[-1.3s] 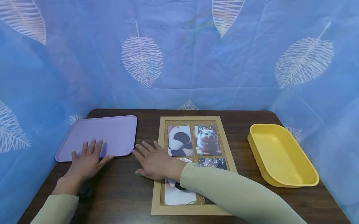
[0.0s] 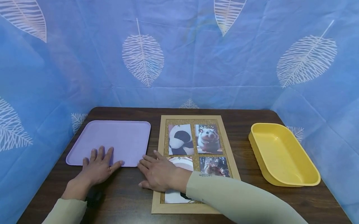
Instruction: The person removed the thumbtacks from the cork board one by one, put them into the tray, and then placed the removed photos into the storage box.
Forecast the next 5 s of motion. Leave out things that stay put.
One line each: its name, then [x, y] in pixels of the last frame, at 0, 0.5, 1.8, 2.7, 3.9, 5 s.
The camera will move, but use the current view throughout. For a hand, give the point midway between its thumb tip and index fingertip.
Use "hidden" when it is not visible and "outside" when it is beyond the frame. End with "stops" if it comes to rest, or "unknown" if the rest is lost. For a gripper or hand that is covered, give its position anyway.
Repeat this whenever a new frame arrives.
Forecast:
purple plastic tray: [111, 142] [110, 151] [111, 154] stops
left hand: [121, 156] [123, 165] [128, 159] [172, 123] [185, 125] [186, 124]
right hand: [142, 174] [145, 185] [162, 174] [197, 137] [192, 140] unknown

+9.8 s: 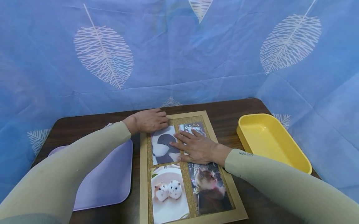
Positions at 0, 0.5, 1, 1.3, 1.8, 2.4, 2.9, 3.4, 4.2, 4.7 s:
small thumbtack: hidden hidden hidden hidden hidden hidden [160, 124] [159, 125] [149, 125] [133, 127]
left hand: [167, 126] [168, 126] [167, 125] [168, 125] [166, 125] [165, 123] [162, 121] [159, 122] [151, 121] [136, 125]

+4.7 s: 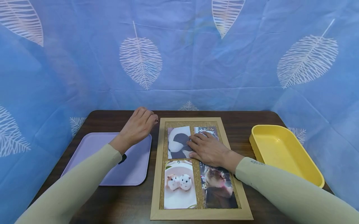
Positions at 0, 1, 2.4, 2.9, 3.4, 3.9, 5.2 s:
small thumbtack: [158, 121] [122, 142] [122, 155] hidden hidden hidden hidden
left hand: [160, 120] [124, 142] [129, 140] [143, 135] [156, 132] [170, 134] unknown
right hand: [192, 149] [199, 148] [200, 151] [200, 154] [201, 154] [201, 151] [197, 110]

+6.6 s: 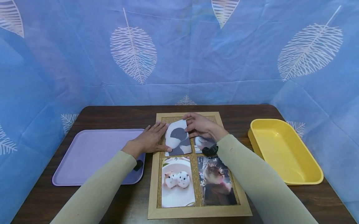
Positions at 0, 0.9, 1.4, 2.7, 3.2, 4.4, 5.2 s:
panda photo: [178, 138] [178, 136] [184, 133] [251, 129] [274, 136] [275, 152] [274, 155]
right hand: [187, 124] [188, 126] [193, 122] [260, 117] [283, 123] [282, 139] [280, 142]

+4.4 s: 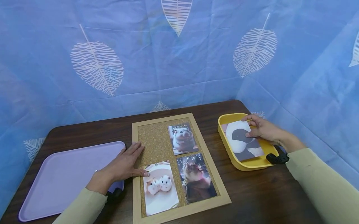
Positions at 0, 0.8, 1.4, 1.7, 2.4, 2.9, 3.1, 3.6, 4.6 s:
panda photo: [242, 140] [241, 142] [241, 143] [240, 143] [240, 147] stops
right hand: [247, 128] [246, 131] [244, 131] [242, 132] [245, 132] [247, 125] [244, 123] [223, 119] [189, 133]

